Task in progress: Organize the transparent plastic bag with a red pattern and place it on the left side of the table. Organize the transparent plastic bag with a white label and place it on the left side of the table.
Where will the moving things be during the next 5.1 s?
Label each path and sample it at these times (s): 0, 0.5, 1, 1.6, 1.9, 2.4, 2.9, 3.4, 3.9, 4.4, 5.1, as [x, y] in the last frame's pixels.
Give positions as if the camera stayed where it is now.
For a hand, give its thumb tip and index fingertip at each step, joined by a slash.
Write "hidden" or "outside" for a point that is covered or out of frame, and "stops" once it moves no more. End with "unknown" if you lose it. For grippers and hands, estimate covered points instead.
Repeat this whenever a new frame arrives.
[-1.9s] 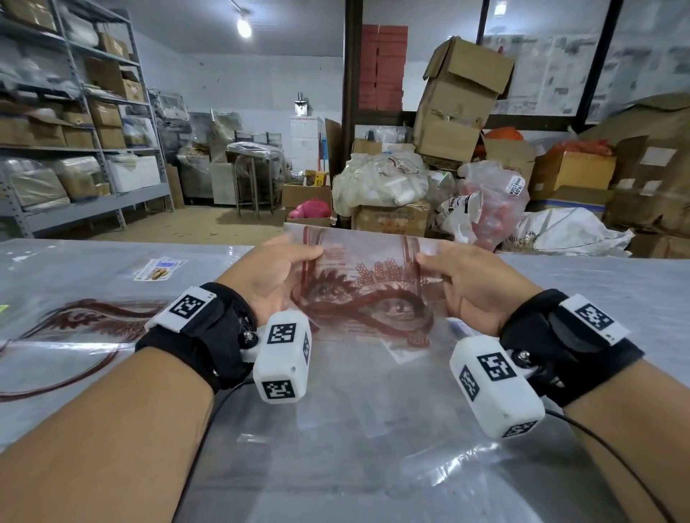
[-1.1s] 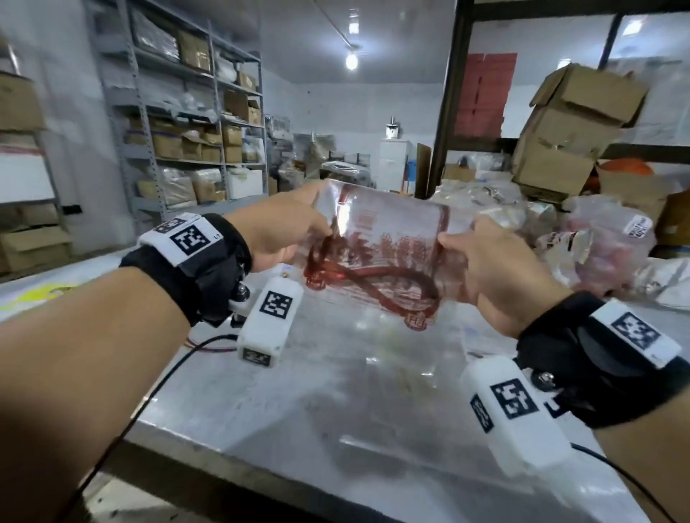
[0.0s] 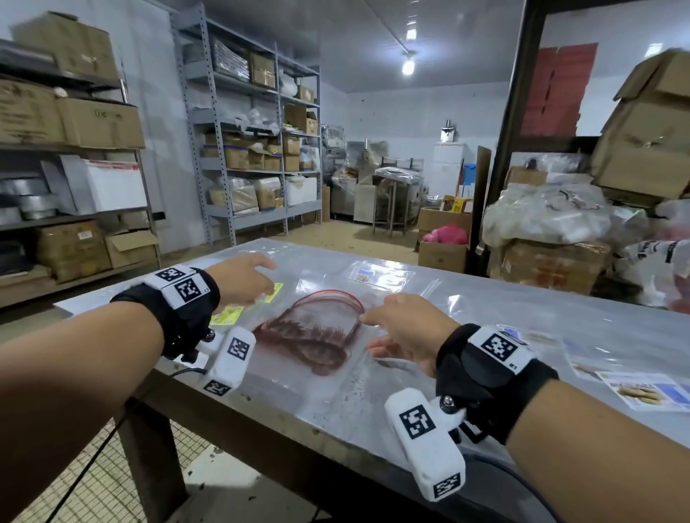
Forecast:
stack of clear bags with white labels: hidden hidden hidden [619, 391] [594, 333] [584, 334] [531, 333] [585, 321] [570, 314] [571, 315] [519, 298]
left hand: [270, 290]/[276, 271] [255, 304]/[250, 277] [363, 265]/[366, 261] [556, 285]/[561, 281] [557, 265]/[547, 271] [577, 320]/[570, 322] [507, 296]/[509, 293] [557, 297]/[556, 303] [537, 283]/[534, 276] [556, 278]/[547, 275] [490, 270]/[459, 257]
right hand: [361, 321]/[375, 307] [363, 325]/[380, 304] [447, 279]/[451, 271] [603, 373]/[597, 344] [624, 335]/[629, 336] [624, 312]/[631, 287] [645, 375]/[651, 366] [682, 305]/[674, 289] [654, 308]/[649, 301] [642, 314]/[614, 304] [634, 358]/[637, 342]

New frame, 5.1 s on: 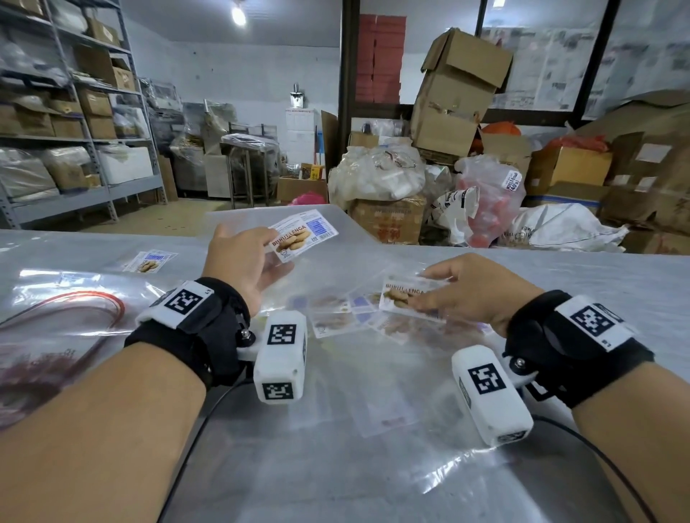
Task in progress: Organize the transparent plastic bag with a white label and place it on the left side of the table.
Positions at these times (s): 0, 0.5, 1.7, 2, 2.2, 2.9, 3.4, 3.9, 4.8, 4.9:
stack of clear bags with white labels: [313, 259] [319, 268] [304, 253] [321, 279] [325, 281] [321, 269] [334, 289] [345, 290] [310, 252] [312, 253]
left hand: [273, 232]/[244, 222] [300, 242]/[267, 221] [259, 232]/[245, 228] [285, 248]/[283, 240] [291, 255]/[281, 256] [277, 251]/[274, 246] [309, 258]/[293, 240] [317, 257]/[321, 249] [261, 231]/[256, 230] [263, 230]/[260, 229]
right hand: [406, 301]/[409, 284] [499, 193]/[501, 191] [397, 321]/[405, 301] [399, 290]/[415, 253] [384, 293]/[406, 252] [438, 260]/[437, 249] [496, 208]/[494, 189] [451, 236]/[444, 219] [401, 320]/[412, 291] [404, 313]/[410, 298]

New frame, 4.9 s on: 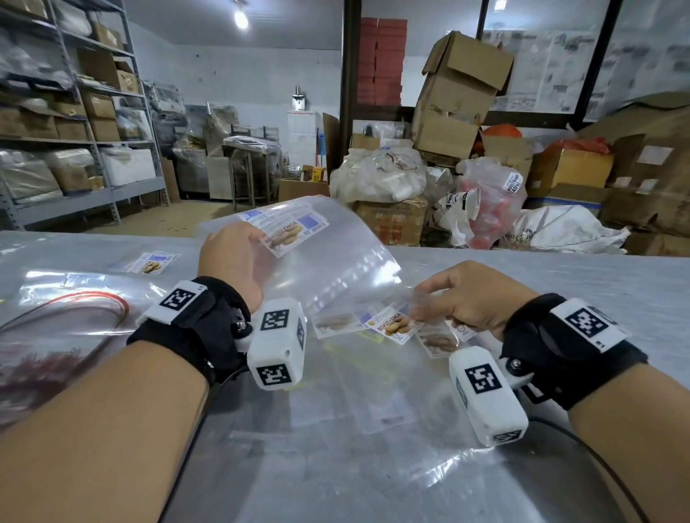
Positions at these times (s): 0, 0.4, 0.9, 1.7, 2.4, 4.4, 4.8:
stack of clear bags with white labels: [313, 254] [321, 272] [352, 288] [344, 264] [343, 238] [167, 265] [167, 265]
left hand: [264, 231]/[261, 231] [291, 246]/[271, 235] [353, 240]/[305, 237] [291, 201]/[318, 224] [296, 211]/[322, 209] [68, 203]/[54, 198] [285, 219]/[289, 216]
right hand: [403, 314]/[410, 299] [442, 215]/[439, 245] [401, 255]/[389, 234] [393, 271]/[386, 264] [395, 244]/[385, 228] [226, 229]/[230, 228] [344, 245]/[349, 245]

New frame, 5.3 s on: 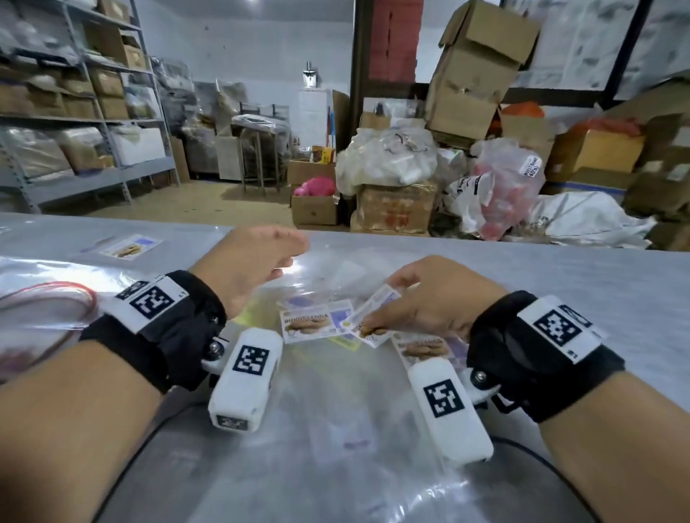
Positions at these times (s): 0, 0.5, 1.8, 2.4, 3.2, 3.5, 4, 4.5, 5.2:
stack of clear bags with white labels: [367, 311] [365, 247] [330, 266] [303, 249] [328, 264] [332, 288] [305, 247] [293, 249] [289, 258]
clear bag with white label: hidden hidden hidden hidden hidden hidden [390, 310] [385, 312] [427, 225]
left hand: [306, 240]/[311, 240] [337, 227]/[332, 249] [315, 252]/[305, 238] [272, 219]/[277, 215] [302, 235]/[309, 227] [341, 228]/[331, 241] [249, 219]/[267, 215] [241, 220]/[256, 211] [250, 223]/[262, 218]
right hand: [358, 322]/[380, 303] [398, 239]/[397, 243] [399, 236]/[381, 229] [372, 314]/[404, 269] [419, 220]/[434, 215] [378, 243]/[392, 213] [389, 296]/[391, 263] [402, 290]/[406, 265] [468, 219]/[469, 206]

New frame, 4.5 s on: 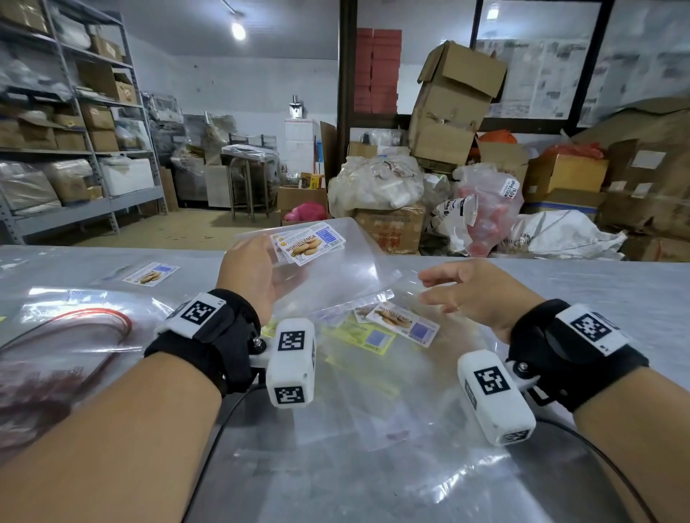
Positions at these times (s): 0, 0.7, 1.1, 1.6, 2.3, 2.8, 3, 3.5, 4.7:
stack of clear bags with white labels: [323, 267] [320, 276] [338, 280] [352, 293] [320, 273] [343, 286] [347, 287] [349, 284] [311, 267]
clear bag with white label: [402, 322] [435, 243] [431, 227] hidden hidden hidden hidden hidden hidden
left hand: [271, 243]/[284, 235] [278, 246]/[288, 241] [302, 243]/[313, 240] [330, 264]/[327, 254] [277, 249]/[285, 245] [309, 252]/[324, 255] [332, 213]/[333, 241] [296, 246]/[319, 251] [280, 237]/[265, 229]
right hand: [417, 301]/[418, 279] [471, 236]/[471, 225] [473, 221]/[466, 211] [421, 254]/[411, 229] [432, 261]/[443, 288] [409, 263]/[400, 263] [400, 296]/[393, 267] [427, 232]/[419, 230] [471, 218]/[459, 237]

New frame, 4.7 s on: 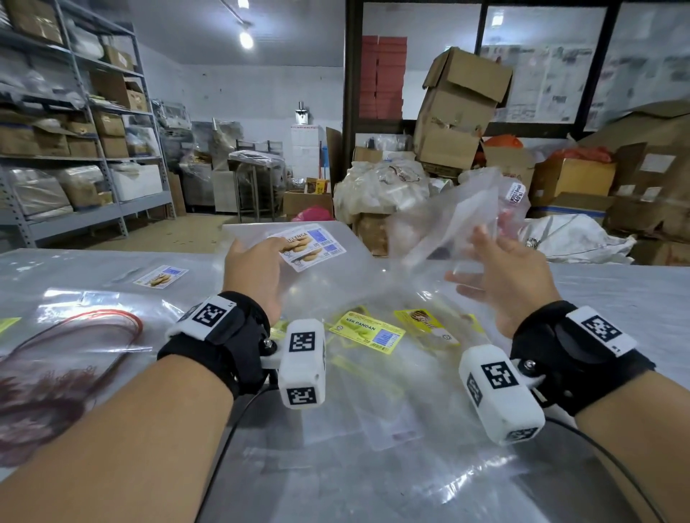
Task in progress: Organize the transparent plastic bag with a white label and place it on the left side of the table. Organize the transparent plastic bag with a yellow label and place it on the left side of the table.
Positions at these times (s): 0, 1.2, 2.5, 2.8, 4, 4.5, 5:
stack of clear bags with white labels: [318, 270] [355, 293] [360, 252] [381, 249] [167, 275] [186, 280] [186, 280]
left hand: [288, 240]/[273, 232] [329, 260]/[336, 266] [298, 217]/[330, 231] [319, 222]/[342, 226] [46, 261]/[48, 265] [111, 225]/[100, 236] [331, 340]/[292, 337]
right hand: [477, 222]/[465, 240] [480, 232]/[501, 239] [427, 242]/[402, 237] [429, 261]/[417, 252] [234, 261]/[231, 256] [251, 243]/[265, 242] [381, 325]/[394, 300]

